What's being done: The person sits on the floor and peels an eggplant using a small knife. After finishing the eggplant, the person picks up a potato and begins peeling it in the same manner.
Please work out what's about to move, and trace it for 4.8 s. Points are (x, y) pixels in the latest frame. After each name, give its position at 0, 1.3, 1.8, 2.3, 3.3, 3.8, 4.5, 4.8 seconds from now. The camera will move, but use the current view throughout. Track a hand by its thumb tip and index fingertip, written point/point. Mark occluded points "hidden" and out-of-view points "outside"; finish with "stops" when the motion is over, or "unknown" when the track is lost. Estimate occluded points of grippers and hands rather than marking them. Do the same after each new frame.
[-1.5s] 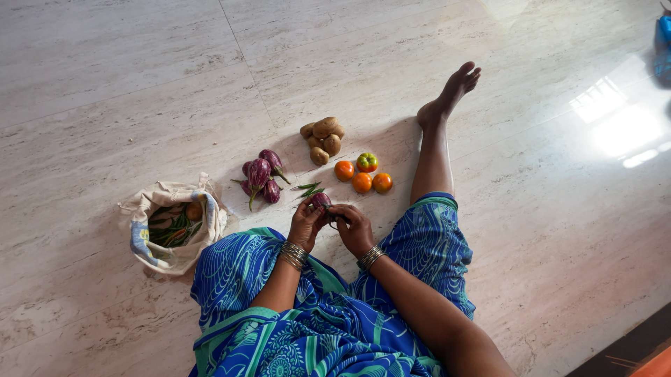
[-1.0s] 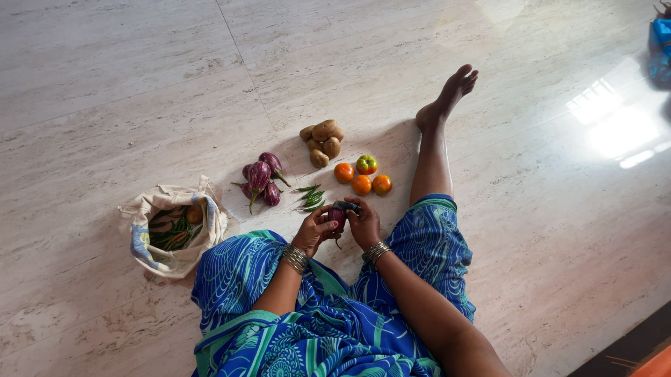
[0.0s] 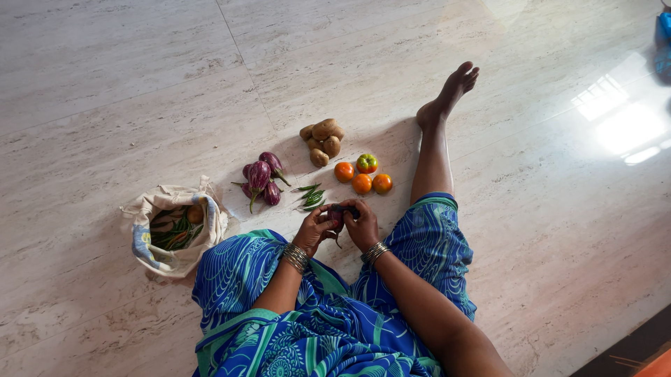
small purple eggplant: (335, 217) (337, 217) (327, 208) (337, 217) (338, 220) (322, 206) (334, 215) (323, 205)
small dark blue knife: (349, 210) (349, 211) (342, 220) (353, 209) (352, 209) (338, 219) (344, 210) (336, 218)
left hand: (334, 221)/(333, 206) (334, 222)/(335, 203) (330, 214)/(329, 198) (335, 221)/(335, 205) (336, 224)/(339, 206) (325, 213)/(322, 199) (333, 219)/(332, 201) (323, 213)/(319, 199)
right hand: (347, 213)/(344, 205) (349, 217)/(345, 210) (343, 221)/(340, 216) (349, 211)/(347, 203) (350, 211)/(347, 203) (338, 224)/(332, 213) (346, 216)/(340, 206) (339, 221)/(333, 214)

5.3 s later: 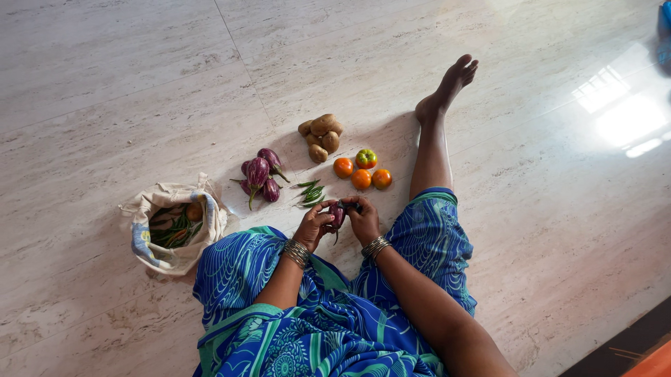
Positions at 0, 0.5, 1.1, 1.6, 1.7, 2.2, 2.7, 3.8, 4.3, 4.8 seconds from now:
small purple eggplant: (337, 215) (321, 201) (335, 213) (321, 203) (322, 203) (334, 214) (321, 204) (318, 202) (327, 215) (307, 201)
small dark blue knife: (351, 206) (334, 217) (347, 206) (332, 218) (334, 217) (346, 205) (336, 218) (330, 220) (342, 208) (345, 206)
left hand: (332, 216)/(334, 203) (321, 207)/(320, 194) (331, 217)/(332, 200) (319, 207)/(317, 194) (319, 206)/(316, 195) (330, 215)/(329, 199) (321, 206)/(318, 195) (318, 206)/(316, 194) (322, 214)/(328, 201) (308, 203)/(306, 189)
right hand: (347, 206)/(344, 200) (332, 221)/(330, 212) (345, 207)/(343, 199) (331, 222)/(326, 215) (334, 220)/(328, 212) (344, 208)/(341, 202) (335, 218)/(330, 212) (332, 222)/(325, 216) (341, 207)/(338, 201) (346, 205)/(343, 198)

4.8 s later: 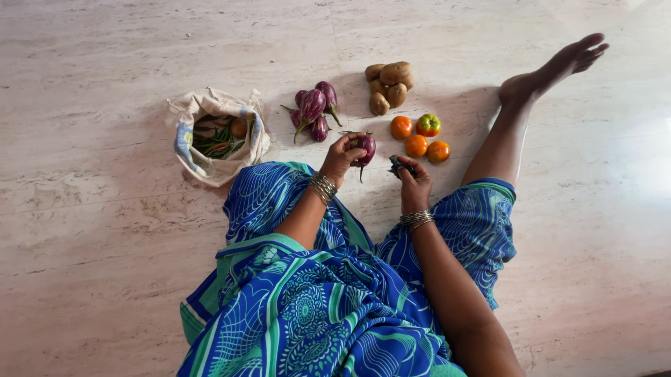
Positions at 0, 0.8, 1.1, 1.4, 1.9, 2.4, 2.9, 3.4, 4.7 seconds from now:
small purple eggplant: (363, 150) (282, 97) (288, 96) stops
small dark blue knife: (399, 167) (401, 171) (401, 171) (400, 169) (401, 169) (402, 170) (399, 168) (401, 169) (383, 166)
small brown potato: (239, 128) (239, 128) (239, 128) (239, 128) (239, 128) hidden hidden hidden (379, 157)
left hand: (363, 152)/(365, 136) (287, 102)/(272, 87) (288, 107)/(283, 95) (261, 90)/(263, 81) (230, 163)/(223, 150) (244, 136)/(223, 101) (248, 137)/(240, 123) (242, 146)/(235, 129) (370, 158)/(378, 147)
right hand: (400, 166)/(400, 158) (402, 170)/(403, 163) (401, 170)/(402, 163) (401, 168)/(401, 161) (401, 168)/(401, 161) (402, 169)/(402, 162) (399, 168)/(400, 161) (400, 168)/(400, 161) (389, 178)/(381, 169)

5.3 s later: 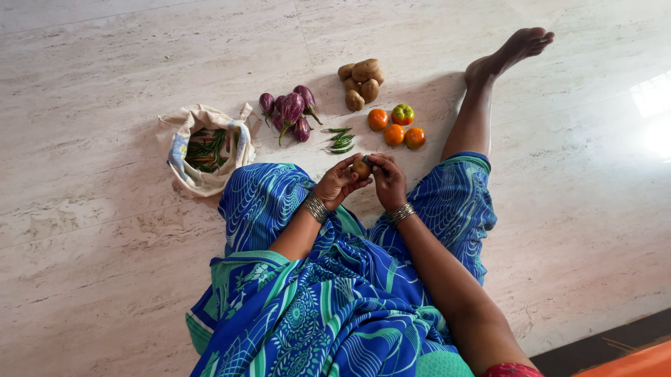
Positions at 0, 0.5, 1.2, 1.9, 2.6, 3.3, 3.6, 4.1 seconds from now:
small dark blue knife: (372, 164) (347, 170) (368, 164) (382, 165) (364, 170) (375, 168) (359, 170) (385, 165)
small brown potato: (361, 168) (344, 156) (359, 167) (367, 172) (360, 163) (365, 174) (353, 166) (376, 174)
left hand: (356, 173)/(361, 156) (339, 163)/(342, 149) (356, 172)/(356, 151) (367, 180)/(365, 156) (360, 175)/(355, 150) (368, 181)/(363, 160) (356, 173)/(349, 154) (368, 180)/(370, 160)
right hand: (375, 167)/(370, 158) (358, 177)/(346, 167) (374, 171)/(369, 159) (381, 167)/(381, 155) (369, 177)/(367, 169) (380, 174)/(378, 163) (372, 181)/(364, 170) (392, 170)/(387, 161)

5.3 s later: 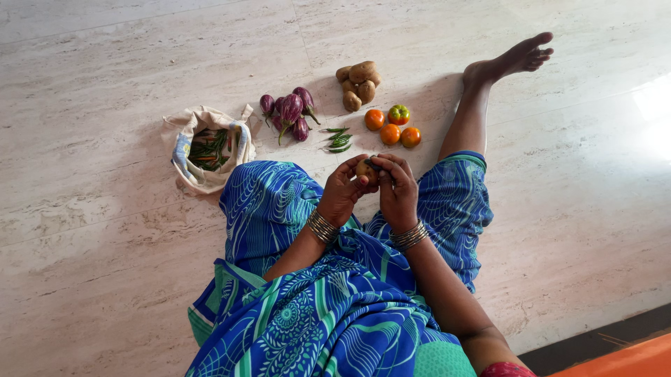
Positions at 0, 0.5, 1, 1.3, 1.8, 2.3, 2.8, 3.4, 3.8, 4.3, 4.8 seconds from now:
small dark blue knife: (374, 164) (360, 164) (368, 162) (354, 165) (370, 162) (349, 165) (369, 164) (361, 166) (367, 163) (356, 164) (363, 162)
small brown potato: (367, 171) (355, 159) (363, 168) (351, 159) (360, 170) (346, 160) (362, 171) (357, 166) (361, 167) (355, 161) (362, 169)
left hand: (365, 177)/(365, 158) (353, 167)/(356, 150) (357, 172)/(360, 152) (347, 168)/(346, 150) (354, 174)/(354, 156) (340, 165)/(344, 153) (352, 173)/(364, 159) (347, 168)/(353, 154) (351, 173)/(355, 154) (350, 172)/(347, 152) (355, 176)/(354, 154)
right hand: (382, 171)/(375, 160) (373, 174)/(363, 164) (380, 171)/(372, 157) (368, 179)/(358, 167) (376, 166)/(372, 155) (360, 179)/(355, 169) (376, 167)/(370, 155) (375, 170)/(366, 162) (379, 169)/(371, 159) (369, 178)/(356, 165) (378, 170)/(368, 158)

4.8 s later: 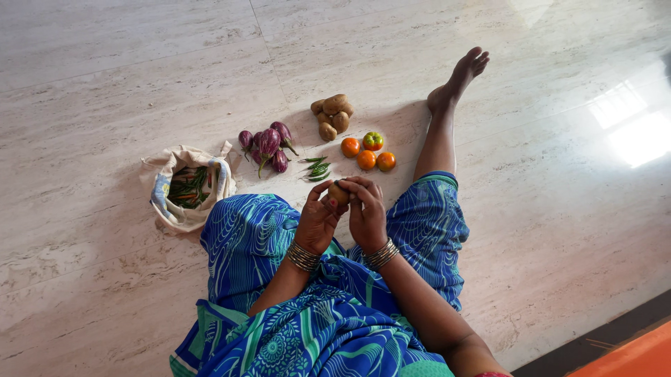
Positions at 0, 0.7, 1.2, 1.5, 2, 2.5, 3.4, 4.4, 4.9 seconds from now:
small dark blue knife: (339, 187) (348, 185) (325, 189) (339, 192) (340, 190) (342, 189) (340, 189) (337, 190) (333, 191)
right hand: (353, 194)/(343, 184) (359, 187)/(349, 176) (341, 205)/(328, 192) (352, 196)/(340, 185) (345, 206)/(333, 187) (358, 194)/(350, 185) (354, 196)/(347, 190) (351, 197)/(342, 192) (350, 197)/(341, 192)

